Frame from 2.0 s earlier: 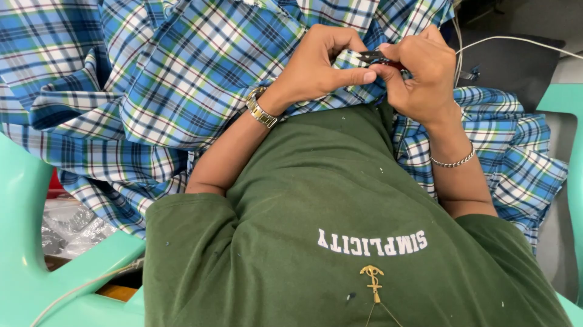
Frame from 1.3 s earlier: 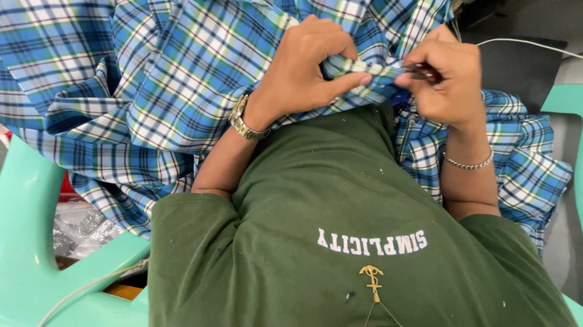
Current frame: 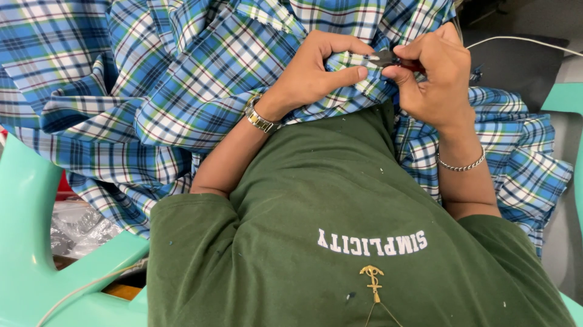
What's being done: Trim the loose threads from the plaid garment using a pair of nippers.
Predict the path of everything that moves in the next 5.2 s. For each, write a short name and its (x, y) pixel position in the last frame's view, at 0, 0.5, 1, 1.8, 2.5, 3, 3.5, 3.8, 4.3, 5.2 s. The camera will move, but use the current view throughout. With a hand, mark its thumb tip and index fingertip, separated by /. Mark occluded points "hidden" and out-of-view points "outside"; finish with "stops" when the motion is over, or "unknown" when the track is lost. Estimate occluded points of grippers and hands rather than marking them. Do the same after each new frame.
blue plaid garment: (210, 82) (209, 83) (211, 83) (211, 84) (211, 85) (211, 86) (212, 87) (209, 86) (201, 73) (203, 70)
red-handled thread nippers: (394, 60) (393, 62) (386, 62) (384, 63) (382, 64) (381, 65) (383, 63) (406, 65) (482, 80) (458, 82)
left hand: (372, 69)/(381, 63) (370, 69)/(373, 64) (373, 73)/(377, 70) (373, 74)/(363, 72) (373, 76)/(362, 73) (374, 76)/(363, 76) (373, 77)/(357, 77) (368, 71)/(362, 71) (390, 71)/(370, 74) (424, 53)/(388, 53)
right hand: (383, 70)/(401, 58) (381, 73)/(401, 57) (378, 70)/(397, 61) (374, 69)/(394, 62) (371, 72)/(391, 61) (369, 76)/(391, 62) (379, 66)/(396, 67) (377, 88)/(386, 57) (464, 57)/(463, 77) (470, 78)/(442, 78)

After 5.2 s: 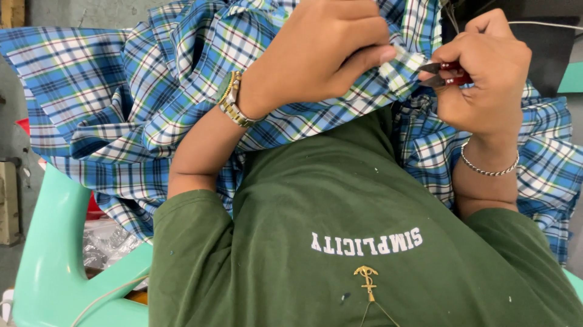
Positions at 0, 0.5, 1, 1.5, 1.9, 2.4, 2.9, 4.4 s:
blue plaid garment: (196, 91) (202, 94) (257, 108) (254, 111) (234, 107) (232, 105) (229, 112) (212, 110)
red-handled thread nippers: (446, 74) (436, 76) (424, 81) (424, 81) (467, 62) (478, 50) (432, 67) (398, 59)
left hand: (394, 50)/(361, 55) (394, 61)/(358, 68) (377, 40)/(373, 19) (331, 89)/(338, 66) (290, 64)/(254, 60) (219, 55)/(189, 62) (320, 69)/(296, 43) (370, 72)/(368, 73)
right hand: (458, 68)/(429, 72) (448, 62)/(422, 71) (439, 72)/(416, 75) (424, 60)/(419, 76) (481, 53)/(453, 54) (446, 36)/(462, 50) (405, 57)/(422, 66) (381, 79)/(407, 48)

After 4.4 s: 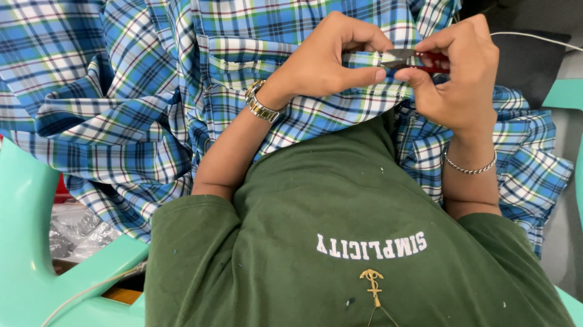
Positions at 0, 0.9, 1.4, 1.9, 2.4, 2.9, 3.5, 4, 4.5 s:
blue plaid garment: (214, 95) (215, 95) (215, 97) (215, 97) (217, 98) (217, 99) (213, 96) (207, 88) (212, 79)
red-handled thread nippers: (414, 60) (407, 61) (399, 63) (400, 64) (395, 63) (395, 66) (390, 65) (406, 66) (402, 60)
left hand: (390, 72)/(385, 73) (386, 75)/(376, 72) (385, 79)/(380, 73) (384, 78)/(363, 72) (386, 79)/(362, 72) (384, 80)/(354, 71) (375, 78)/(343, 70) (364, 58)/(347, 69) (370, 63)/(356, 78)
right hand: (396, 79)/(423, 50) (389, 78)/(415, 54) (383, 80)/(410, 55) (382, 82)/(409, 59) (381, 76)/(405, 61) (379, 75)/(401, 61) (375, 82)/(394, 56) (378, 66)/(395, 67) (376, 74)/(392, 45)

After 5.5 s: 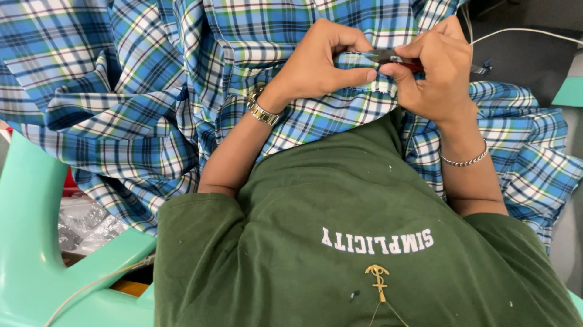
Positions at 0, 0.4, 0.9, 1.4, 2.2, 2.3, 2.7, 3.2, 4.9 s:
blue plaid garment: (217, 91) (216, 92) (215, 94) (215, 96) (215, 99) (215, 99) (216, 98) (212, 95) (222, 73)
red-handled thread nippers: (394, 59) (392, 61) (391, 60) (391, 59) (389, 61) (389, 60) (385, 62) (407, 71) hidden
left hand: (380, 72)/(364, 75) (380, 77)/(367, 78) (379, 77)/(366, 75) (378, 75)/(350, 68) (379, 76)/(347, 69) (379, 76)/(348, 69) (379, 68)/(353, 69) (371, 82)/(347, 64) (350, 73)/(344, 70)
right hand: (382, 74)/(406, 55) (378, 75)/(400, 57) (376, 76)/(401, 56) (379, 73)/(402, 57) (378, 75)/(398, 60) (378, 74)/(399, 60) (371, 78)/(393, 53) (409, 62)/(392, 69) unknown

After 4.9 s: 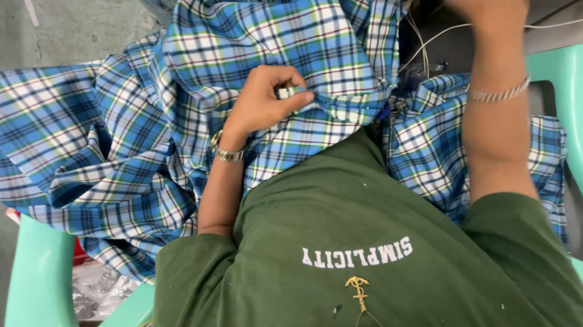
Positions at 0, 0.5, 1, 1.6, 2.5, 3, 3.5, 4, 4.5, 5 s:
blue plaid garment: (196, 123) (189, 117) (183, 128) (188, 129) (185, 140) stops
left hand: (311, 97)/(304, 96) (304, 95)/(304, 99) (320, 92)/(314, 102) (314, 98)/(317, 93) (315, 102)/(312, 101) (315, 103)/(303, 105) (314, 101)/(305, 104) (315, 103)/(295, 104) (311, 103)/(292, 103) (311, 102)/(300, 102)

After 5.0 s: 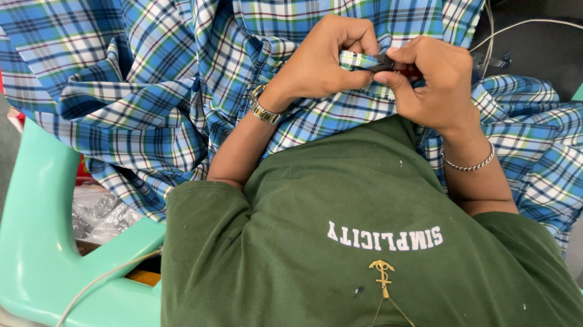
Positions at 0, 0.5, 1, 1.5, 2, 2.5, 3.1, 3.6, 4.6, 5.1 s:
red-handled thread nippers: (390, 64) (394, 62) (387, 62) (386, 63) (385, 64) (384, 59) (381, 61) (376, 59) (406, 70) (431, 77)
left hand: (373, 71)/(361, 67) (372, 71)/(371, 65) (373, 71)/(358, 65) (372, 70)/(354, 65) (372, 71)/(358, 63) (370, 69)/(359, 63) (372, 67)/(362, 61) (369, 69)/(362, 59) (369, 69)/(354, 64) (374, 80)/(351, 88)
right hand: (374, 75)/(398, 59) (381, 66)/(401, 58) (376, 70)/(398, 61) (371, 73)/(396, 58) (370, 74)/(395, 60) (375, 65)/(394, 60) (370, 68)/(393, 62) (374, 60)/(390, 64) (373, 67)/(386, 70) (400, 75)/(411, 76)

